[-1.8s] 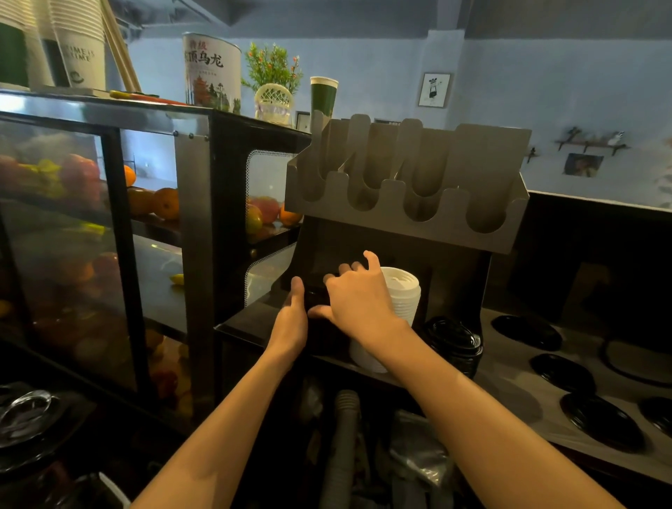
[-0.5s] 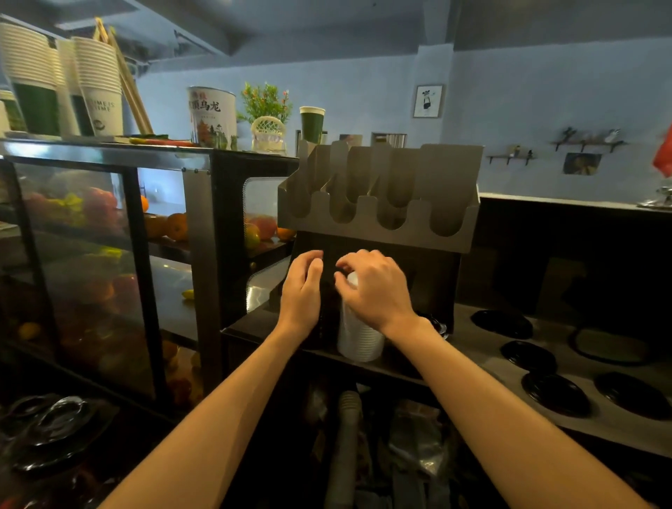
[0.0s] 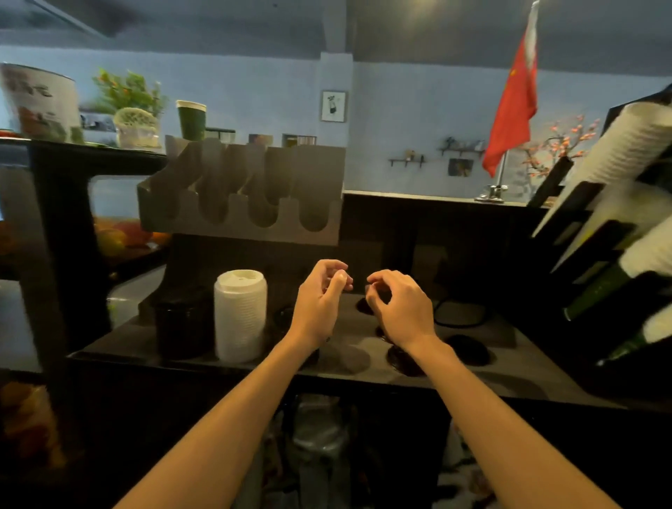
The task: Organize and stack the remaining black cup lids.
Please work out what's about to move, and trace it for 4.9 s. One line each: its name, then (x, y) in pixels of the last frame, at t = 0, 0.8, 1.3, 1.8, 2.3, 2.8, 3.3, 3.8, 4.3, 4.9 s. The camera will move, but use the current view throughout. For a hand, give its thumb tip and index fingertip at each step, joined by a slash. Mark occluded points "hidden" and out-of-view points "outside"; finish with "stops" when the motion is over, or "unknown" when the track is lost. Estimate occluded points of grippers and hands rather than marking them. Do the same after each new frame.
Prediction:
black cup lid: (405, 360) (402, 338) (375, 318) (380, 321) (383, 324) (384, 330) (387, 328) (393, 331) (404, 330) (427, 325)
black cup lid: (382, 333) (394, 333) (400, 333) (397, 320) (401, 320) (395, 329) (403, 324) (398, 330) (405, 329) hidden
black cup lid: (466, 349) (466, 349) (466, 349) (466, 349) (466, 349) (466, 349) (466, 349) (466, 349) (466, 349) (447, 346)
left hand: (342, 270)/(348, 266) (398, 323)/(392, 320) (376, 314)/(366, 304) (373, 302)/(377, 303) (381, 303)/(387, 308) (377, 310)/(391, 310) (380, 313)/(388, 314) (395, 326)/(391, 310) (401, 323)/(400, 319) (433, 319)/(431, 311)
right hand: (370, 285)/(369, 279) (391, 349)/(401, 310) (390, 336)/(403, 320) (391, 336)/(412, 293) (395, 329)/(403, 301) (392, 351)/(390, 310) (397, 337)/(409, 301) (392, 348)/(396, 308) (412, 318)/(414, 311) (443, 343)/(464, 323)

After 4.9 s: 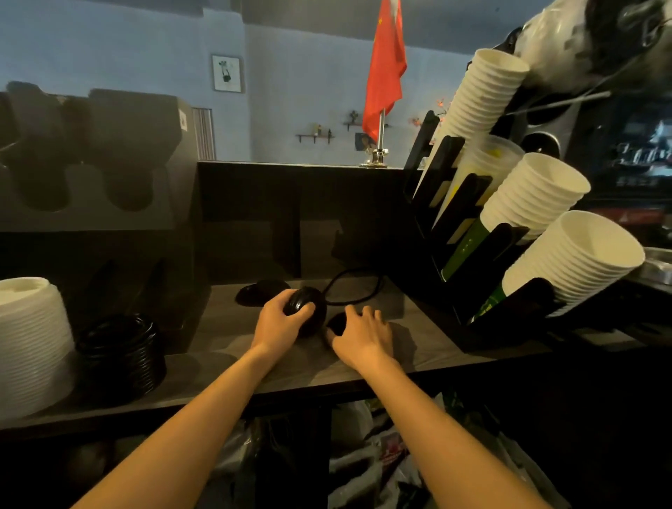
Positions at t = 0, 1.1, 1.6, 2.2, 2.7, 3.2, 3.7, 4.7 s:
black cup lid: (306, 310) (308, 316) (240, 310) (237, 307) (240, 303) (243, 301) (233, 305) (236, 301)
black cup lid: (340, 325) (310, 314) hidden hidden hidden hidden hidden hidden
black cup lid: (271, 290) (271, 290) (271, 290) (259, 292) (271, 301) (277, 303) (281, 309) (267, 289)
left hand: (312, 302)/(310, 293) (308, 308)/(309, 298) (240, 295)/(229, 293) (235, 291)/(215, 290) (240, 291)/(230, 291) (243, 295)/(239, 291) (233, 295)/(228, 291) (236, 291)/(226, 293)
right hand: (327, 326)/(351, 300) (318, 309)/(322, 286) (282, 305)/(286, 278) (253, 299)/(257, 275) (258, 310)/(270, 296) (263, 314)/(277, 287) (272, 307)/(281, 281) (276, 299)/(283, 265)

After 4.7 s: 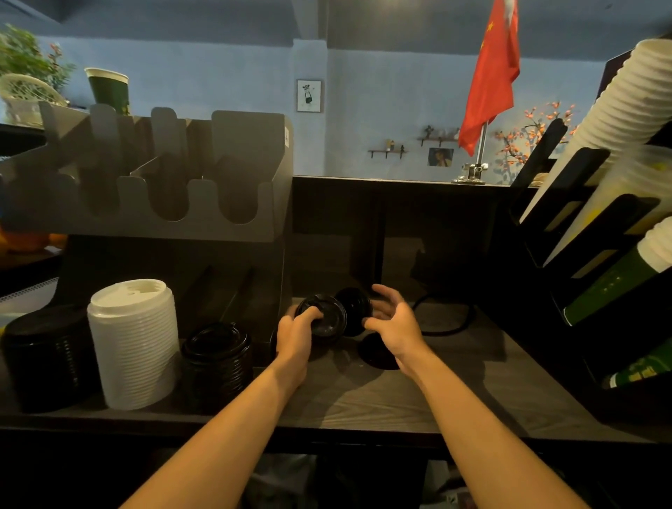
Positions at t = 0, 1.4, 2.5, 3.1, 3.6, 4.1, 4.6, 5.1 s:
black cup lid: (321, 319) (339, 325) (297, 320) (209, 325) (210, 336) hidden hidden hidden
black cup lid: (354, 311) (342, 323) (296, 318) hidden hidden hidden hidden hidden
black cup lid: (379, 352) (379, 352) (379, 352) (379, 352) (379, 352) (379, 352) (379, 352) (399, 362)
left hand: (323, 310)/(310, 309) (336, 314)/(336, 304) (291, 313)/(276, 295) (197, 312)/(183, 288) (197, 333)/(187, 317) (202, 333)/(200, 313) (318, 332)/(318, 303) (368, 345)/(356, 319)
right hand: (362, 322)/(371, 286) (352, 314)/(354, 294) (312, 312)/(315, 290) (233, 304)/(235, 302) (230, 312)/(233, 317) (234, 311)/(232, 308) (323, 317)/(321, 311) (374, 351)/(410, 327)

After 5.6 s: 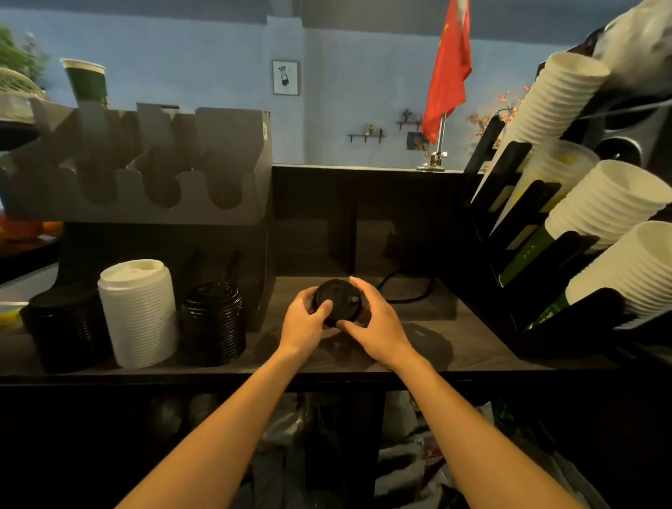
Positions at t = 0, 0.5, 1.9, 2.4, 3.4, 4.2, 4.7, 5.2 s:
black cup lid: (337, 301) (305, 282) outside (3, 356) (9, 357) (5, 351) stops
left hand: (327, 298)/(316, 285) (299, 283)/(291, 277) outside outside outside (237, 300)/(239, 294) (315, 295)/(315, 290) (333, 316)/(332, 307)
right hand: (337, 321)/(350, 278) (315, 284)/(321, 255) outside outside outside (273, 299)/(270, 288) (339, 299)/(345, 275) (341, 323)/(342, 319)

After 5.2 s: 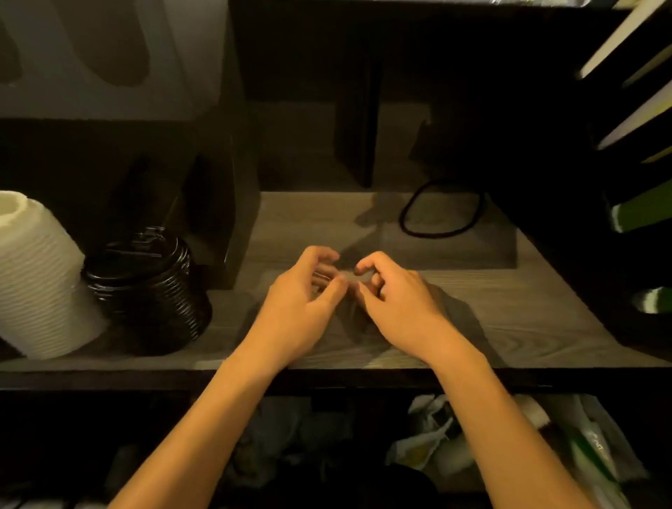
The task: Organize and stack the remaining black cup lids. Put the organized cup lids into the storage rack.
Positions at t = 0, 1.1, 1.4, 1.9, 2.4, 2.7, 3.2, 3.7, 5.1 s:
stack of black cup lids: (147, 292) (147, 292) (147, 292) (147, 292) (147, 292) (145, 290) (141, 305) (139, 302) outside
left hand: (341, 274)/(340, 258) (296, 171)/(298, 167) (258, 139)/(260, 144) (104, 166)/(116, 178) (90, 228)/(75, 290) (113, 264)/(97, 313) (108, 322)/(126, 314) (82, 341)/(121, 307) outside
right hand: (353, 281)/(354, 275) (378, 161)/(374, 174) (316, 125)/(315, 142) (183, 140)/(192, 156) (119, 202)/(169, 203) (105, 249)/(163, 240) (75, 279)/(155, 255) (76, 291)/(171, 254) outside

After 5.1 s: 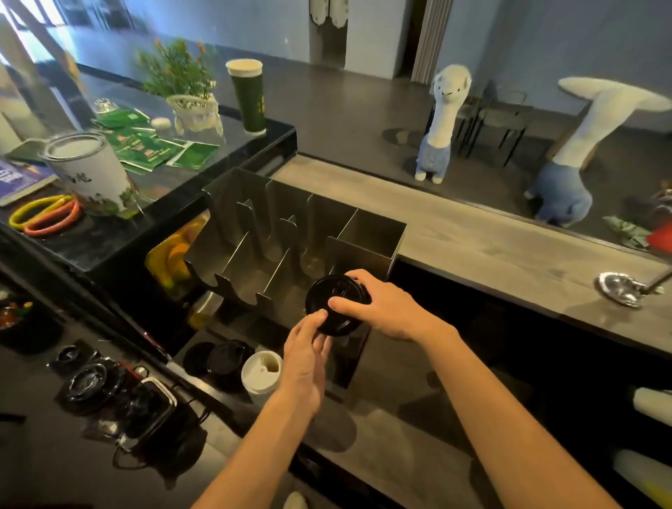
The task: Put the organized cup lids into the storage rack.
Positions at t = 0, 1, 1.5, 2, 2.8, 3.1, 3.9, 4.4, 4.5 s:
stack of white cup lids: (262, 377) (262, 377) (262, 377) (262, 377) (262, 377) (262, 377) (267, 389) stops
left hand: (330, 312)/(320, 309) (340, 311)/(340, 321) (342, 318)/(321, 333) (340, 311)/(311, 332) (252, 359)/(238, 364) (253, 371)/(237, 379) (256, 378)/(258, 388) stops
right hand: (327, 297)/(340, 276) (333, 301)/(340, 281) (334, 305)/(341, 283) (340, 298)/(347, 278) (257, 353)/(254, 336) (256, 364)/(268, 342) (256, 380)/(280, 369) (250, 376)/(276, 376) (250, 375)/(274, 377)

